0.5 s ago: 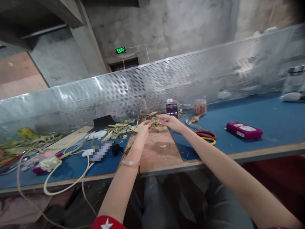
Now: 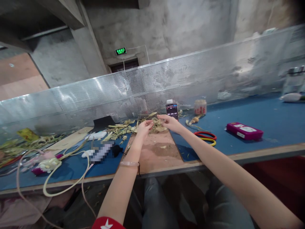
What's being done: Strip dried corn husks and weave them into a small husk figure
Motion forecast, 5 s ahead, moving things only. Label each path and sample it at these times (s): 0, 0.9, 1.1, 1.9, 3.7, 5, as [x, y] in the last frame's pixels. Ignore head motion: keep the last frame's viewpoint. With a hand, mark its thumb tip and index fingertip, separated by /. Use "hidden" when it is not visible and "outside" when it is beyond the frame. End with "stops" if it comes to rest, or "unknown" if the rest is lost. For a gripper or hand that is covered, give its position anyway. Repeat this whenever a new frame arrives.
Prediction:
left hand: [154, 123]/[152, 122] [157, 124]/[156, 120] [157, 124]/[156, 120] [157, 123]/[156, 117] [156, 124]/[153, 114] [157, 122]/[155, 116]

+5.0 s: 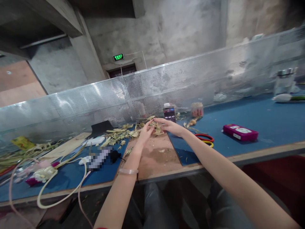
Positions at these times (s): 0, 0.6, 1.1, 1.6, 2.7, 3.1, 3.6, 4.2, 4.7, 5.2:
small woven corn husk figure: [155, 126] [157, 128] [156, 130] [153, 129] [152, 128] [152, 127] [154, 126] [157, 128] [160, 134] [161, 137]
right hand: [161, 129]/[154, 120] [163, 128]/[156, 118] [160, 130]/[154, 120] [158, 133]/[151, 121] [155, 127]/[154, 128] [155, 124]/[155, 126] [156, 122]/[158, 127] [160, 126]/[160, 130] [163, 130]/[163, 135] [159, 138]/[158, 137]

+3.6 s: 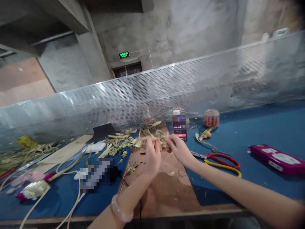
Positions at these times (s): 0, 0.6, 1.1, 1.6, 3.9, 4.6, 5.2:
small woven corn husk figure: [163, 143] [166, 144] [169, 152] [170, 156] [165, 155] [165, 154] [168, 155]
left hand: [159, 140]/[160, 142] [165, 144]/[168, 144] [167, 152]/[168, 152] [167, 159]/[166, 151] unknown
right hand: [166, 139]/[168, 144] [170, 142]/[169, 146] [173, 147]/[172, 153] [168, 157]/[167, 155] [166, 156]/[166, 156] [169, 150]/[173, 157] [169, 148]/[171, 155]

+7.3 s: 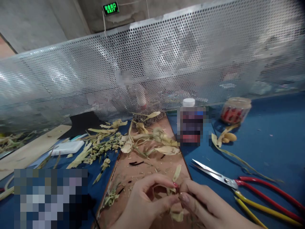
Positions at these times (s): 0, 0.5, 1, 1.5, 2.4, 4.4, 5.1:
small woven corn husk figure: [173, 191] [171, 188] [167, 195] [168, 185] [162, 176] [172, 178] [169, 164]
left hand: [177, 201]/[174, 190] [173, 195]/[171, 188] [174, 199]/[171, 185] [172, 190]/[166, 172] [160, 173]/[158, 169] unknown
right hand: [180, 195]/[183, 209] [183, 188]/[191, 201] [172, 198]/[181, 207] [172, 186]/[181, 191] [163, 185]/[169, 186] [171, 166]/[175, 180] [171, 164]/[176, 171]

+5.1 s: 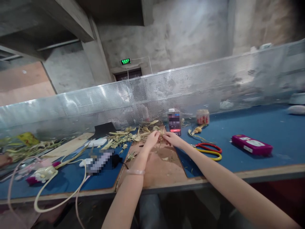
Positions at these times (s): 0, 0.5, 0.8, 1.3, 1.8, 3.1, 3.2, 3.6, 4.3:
small woven corn husk figure: [161, 137] [161, 138] [161, 137] [161, 134] [161, 134] [167, 133] [168, 133] [168, 134] [163, 133]
left hand: [159, 131]/[160, 136] [159, 132]/[159, 136] [159, 133]/[160, 136] [161, 133]/[162, 134] [162, 133]/[160, 134] [169, 137]/[167, 132] [169, 136]/[167, 132] [170, 136]/[168, 134] [163, 131]/[162, 131]
right hand: [162, 136]/[165, 140] [162, 139]/[163, 141] [162, 138]/[164, 140] [162, 133]/[162, 133] [163, 133]/[165, 133] [167, 129]/[168, 132] [167, 129]/[168, 131] [166, 128]/[170, 131] [164, 128]/[167, 134]

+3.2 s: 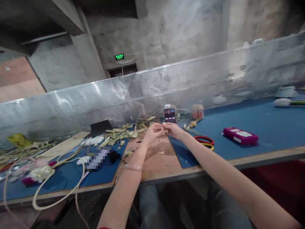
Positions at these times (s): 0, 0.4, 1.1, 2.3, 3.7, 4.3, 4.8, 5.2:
small woven corn husk figure: [163, 129] [164, 129] [159, 129] [158, 133] [158, 131] [159, 132] stops
left hand: [165, 132]/[163, 128] [166, 131]/[164, 129] [159, 127]/[158, 128] [157, 129]/[156, 128] [159, 131]/[158, 129] stops
right hand: [163, 125]/[164, 127] [162, 124]/[166, 127] [160, 124]/[163, 130] [157, 134]/[161, 133] [161, 133]/[157, 130] [161, 132]/[158, 131] [161, 132]/[160, 132] [162, 133]/[158, 134]

